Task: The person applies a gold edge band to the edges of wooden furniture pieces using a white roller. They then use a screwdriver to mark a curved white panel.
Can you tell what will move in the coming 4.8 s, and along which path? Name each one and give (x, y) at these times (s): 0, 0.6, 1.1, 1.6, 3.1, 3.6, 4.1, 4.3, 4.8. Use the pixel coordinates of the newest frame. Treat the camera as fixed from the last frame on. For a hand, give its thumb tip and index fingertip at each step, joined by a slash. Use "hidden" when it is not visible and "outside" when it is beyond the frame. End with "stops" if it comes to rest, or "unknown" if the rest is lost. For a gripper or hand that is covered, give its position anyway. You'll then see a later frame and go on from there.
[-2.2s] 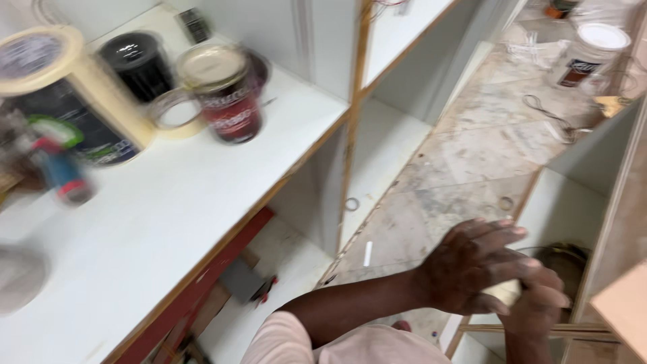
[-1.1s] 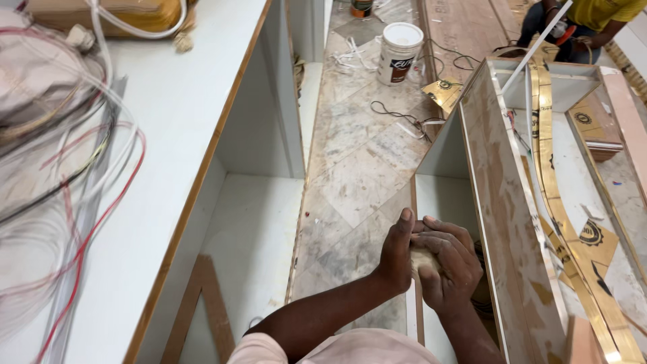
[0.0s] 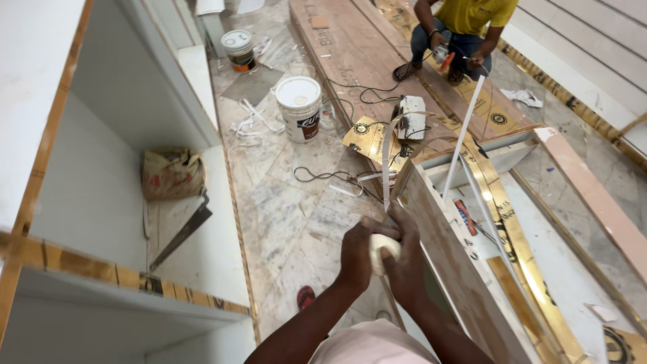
cream-white ball: (383, 250) (370, 192) (381, 180) (422, 212) (462, 229) (465, 194) (388, 172) (379, 164) (273, 106)
left hand: (368, 221)/(388, 234) (365, 186)/(371, 159) (376, 161)/(385, 176) (409, 189)/(423, 201) (435, 193)/(434, 195) (443, 184)/(447, 195) (382, 151)/(391, 156) (337, 128)/(347, 137) (259, 93)/(281, 101)
right hand: (382, 249)/(399, 209) (386, 188)/(381, 190) (377, 179)/(395, 168) (410, 212)/(427, 205) (451, 234)/(476, 220) (455, 207)/(474, 181) (404, 168)/(388, 171) (394, 153)/(379, 156) (290, 88)/(286, 94)

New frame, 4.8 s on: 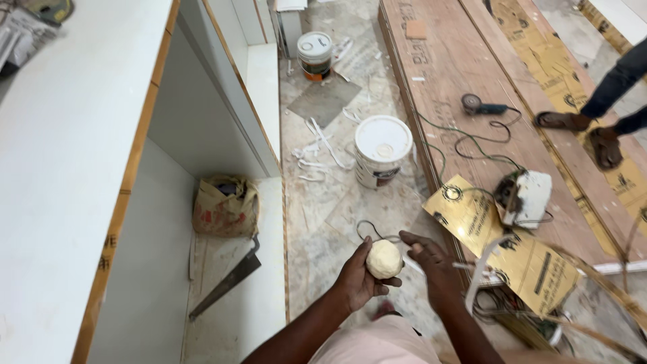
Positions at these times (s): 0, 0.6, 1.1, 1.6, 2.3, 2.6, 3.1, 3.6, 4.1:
cream-white ball: (384, 259) (352, 118) (342, 56) (347, 2) outside outside outside outside outside
left hand: (368, 238)/(394, 246) (323, 114)/(342, 121) (327, 34)/(336, 39) outside/(341, 1) outside outside outside outside outside
right hand: (419, 247)/(405, 240) (374, 95)/(358, 103) (349, 51)/(341, 61) outside outside outside outside outside outside

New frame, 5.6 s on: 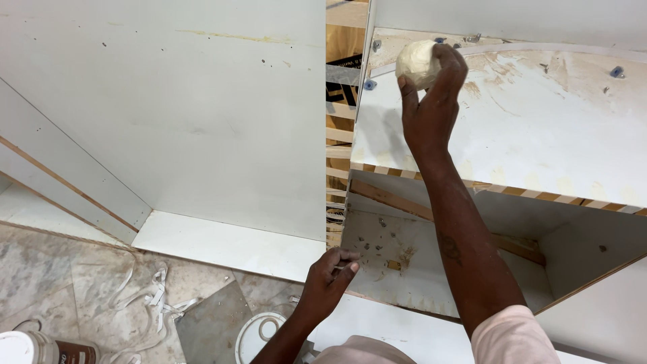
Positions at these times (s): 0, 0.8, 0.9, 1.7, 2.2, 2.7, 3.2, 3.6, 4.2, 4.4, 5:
cream-white ball: (420, 64) (370, 107) (370, 106) (373, 108) (373, 108) (373, 108) hidden hidden hidden hidden hidden
left hand: (356, 264)/(356, 259) (347, 168)/(340, 151) (357, 166)/(350, 146) (357, 191)/(354, 174) (346, 220)/(350, 216) (297, 203)/(333, 190) (291, 240)/(320, 243) (246, 341)/(278, 332) outside outside unknown
right hand: (403, 73)/(437, 51) (365, 125)/(381, 82) (362, 123)/(383, 78) (395, 99)/(414, 67) (403, 94)/(406, 82) (347, 232)/(349, 192) (319, 269)/(314, 232) outside/(267, 332) outside outside unknown

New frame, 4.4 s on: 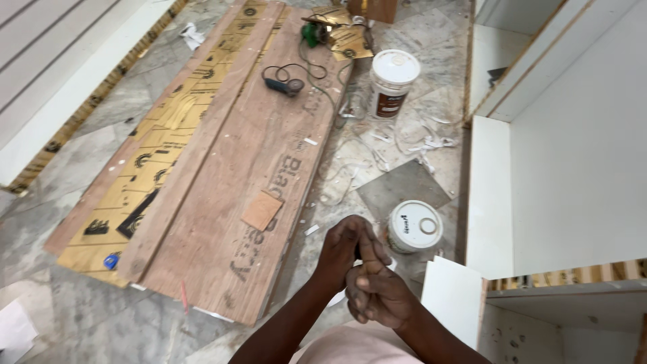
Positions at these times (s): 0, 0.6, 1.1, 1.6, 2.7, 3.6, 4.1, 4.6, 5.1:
left hand: (353, 218)/(370, 232) (129, 321)/(173, 298) outside outside outside outside outside outside outside
right hand: (362, 279)/(355, 227) (182, 362)/(155, 316) outside outside outside outside outside outside outside

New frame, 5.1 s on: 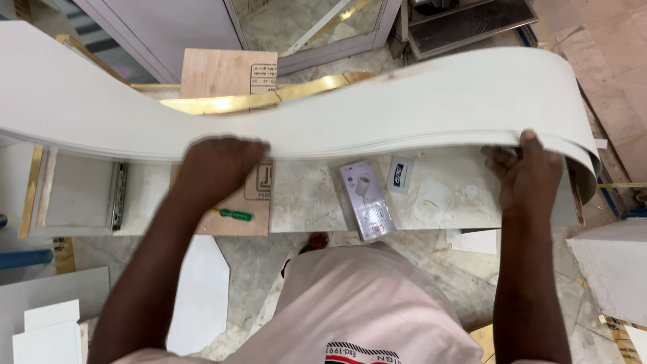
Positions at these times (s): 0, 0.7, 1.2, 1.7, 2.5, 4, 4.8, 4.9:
long white laminate sheets: (303, 126) (283, 91) (263, 95) (301, 142) (296, 139) stops
green screwdriver handle: (236, 214) (236, 214) (236, 214) (237, 214) (239, 215) (342, 244) (367, 243) (367, 243)
yellow-sleeved screwdriver shaft: (199, 208) (199, 208) (199, 208) (199, 208) (201, 209) (366, 189) (399, 192) (404, 187)
left hand: (251, 161)/(259, 149) (236, 131)/(245, 114) (235, 140)/(248, 123) (255, 206)/(243, 189) (241, 206)/(223, 217) (351, 212)/(363, 224) (378, 217)/(392, 229) (380, 213)/(395, 227)
right hand: (526, 136)/(522, 129) (514, 133)/(508, 133) (500, 153)/(491, 147) (436, 195)/(428, 191) (419, 205)/(412, 204) (376, 195)/(364, 187) (401, 194)/(392, 195) (404, 192)/(396, 193)

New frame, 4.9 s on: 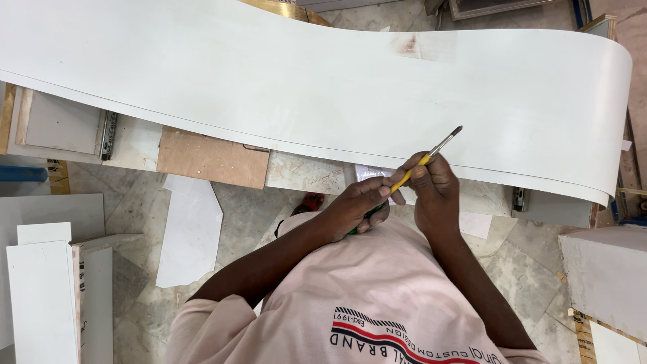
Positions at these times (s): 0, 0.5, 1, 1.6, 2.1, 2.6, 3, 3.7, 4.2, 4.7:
green screwdriver handle: (368, 215) (375, 206) (372, 217) (369, 221) (367, 227) (363, 227) (361, 230) (365, 221) hidden hidden
yellow-sleeved screwdriver shaft: (422, 162) (433, 162) (509, 158) (475, 180) (442, 187) (408, 190) (393, 190) (415, 191) (424, 182) (461, 211)
left hand: (388, 186)/(400, 203) (379, 171)/(403, 203) (373, 189)/(397, 214) (354, 193)/(400, 208) (355, 192)/(397, 210) (356, 187)/(400, 205) (354, 185)/(399, 187) (397, 199)/(400, 223) (406, 199)/(389, 220) (429, 214)/(403, 236)
right hand: (418, 167)/(408, 167) (439, 159)/(428, 158) (535, 150)/(515, 142) (489, 172)/(471, 163) (445, 185)/(429, 176) (409, 189)/(402, 183) (390, 190)/(384, 186) (460, 175)/(442, 155) (468, 189)/(450, 185) (493, 235)/(480, 213)

